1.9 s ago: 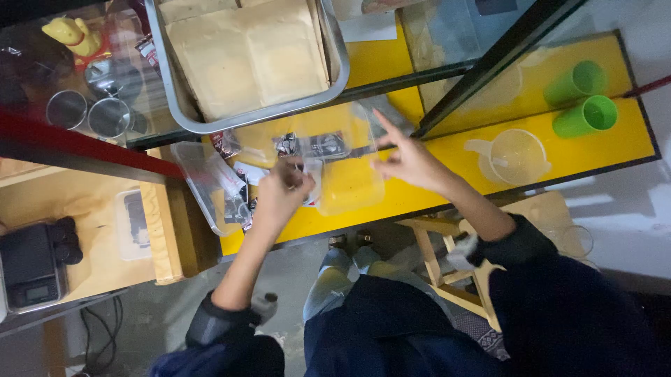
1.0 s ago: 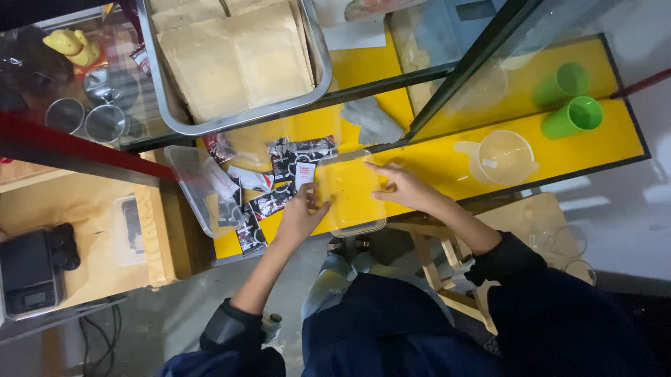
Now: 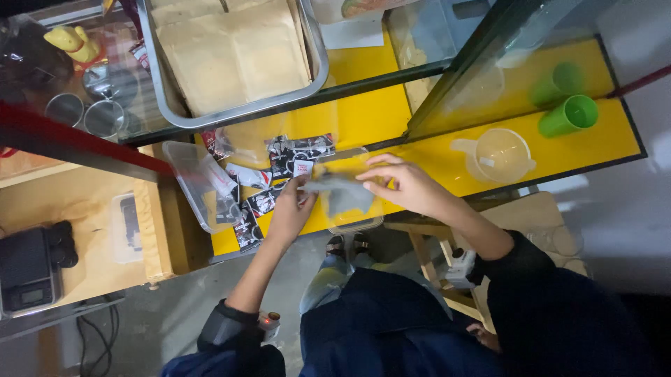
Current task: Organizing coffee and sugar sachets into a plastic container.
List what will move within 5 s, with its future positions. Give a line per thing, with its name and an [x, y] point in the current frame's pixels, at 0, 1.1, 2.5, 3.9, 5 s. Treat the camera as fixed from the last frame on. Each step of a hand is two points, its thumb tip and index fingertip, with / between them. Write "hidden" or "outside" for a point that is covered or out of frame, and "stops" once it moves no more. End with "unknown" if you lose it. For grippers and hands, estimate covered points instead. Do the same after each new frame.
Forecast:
clear rectangular plastic container: [349, 192] [361, 193] [365, 178] [361, 174] [357, 175]
gray cleaning cloth: [344, 193] [354, 215] [362, 198] [356, 200] [353, 195]
left hand: [315, 194]/[306, 178] [327, 181]/[325, 165] [351, 199]/[337, 168] [349, 203]/[336, 173] [337, 219]/[326, 190]
right hand: [367, 185]/[357, 174] [369, 226]/[348, 218] [367, 205]/[364, 198] [355, 203]/[354, 195] [356, 198]/[354, 191]

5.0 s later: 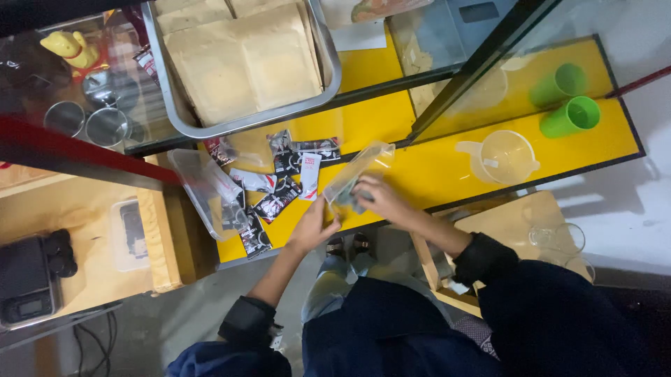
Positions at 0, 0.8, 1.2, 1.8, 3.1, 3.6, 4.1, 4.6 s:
clear rectangular plastic container: [359, 176] [361, 174] [359, 177] [348, 191] [352, 177] [356, 182] [358, 175] [356, 175]
gray cleaning cloth: [356, 197] [369, 176] [347, 203] [355, 204] [349, 203] [349, 215] [348, 206] [360, 184]
left hand: [339, 221]/[326, 191] [339, 219]/[328, 190] [339, 219]/[326, 189] [331, 208]/[324, 176] [343, 213]/[329, 184] [339, 213]/[332, 180] [344, 220]/[327, 179] [343, 219]/[328, 180]
right hand: [358, 199]/[355, 191] [371, 185]/[370, 178] [354, 204]/[350, 197] [358, 207]/[355, 199] [351, 209]/[349, 199] [348, 214]/[344, 206] [346, 215]/[347, 203] [363, 188]/[363, 181]

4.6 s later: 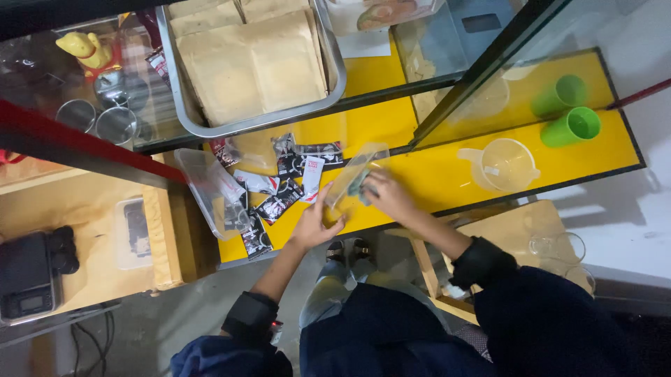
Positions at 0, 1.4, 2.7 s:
clear rectangular plastic container: [356, 177] [364, 193] [367, 202]
gray cleaning cloth: [361, 186] [359, 224] [397, 147]
left hand: [343, 220]/[329, 181] [330, 208]/[328, 194] [349, 191]/[345, 185]
right hand: [363, 191]/[363, 184] [358, 225]/[356, 228] [404, 142]/[407, 133]

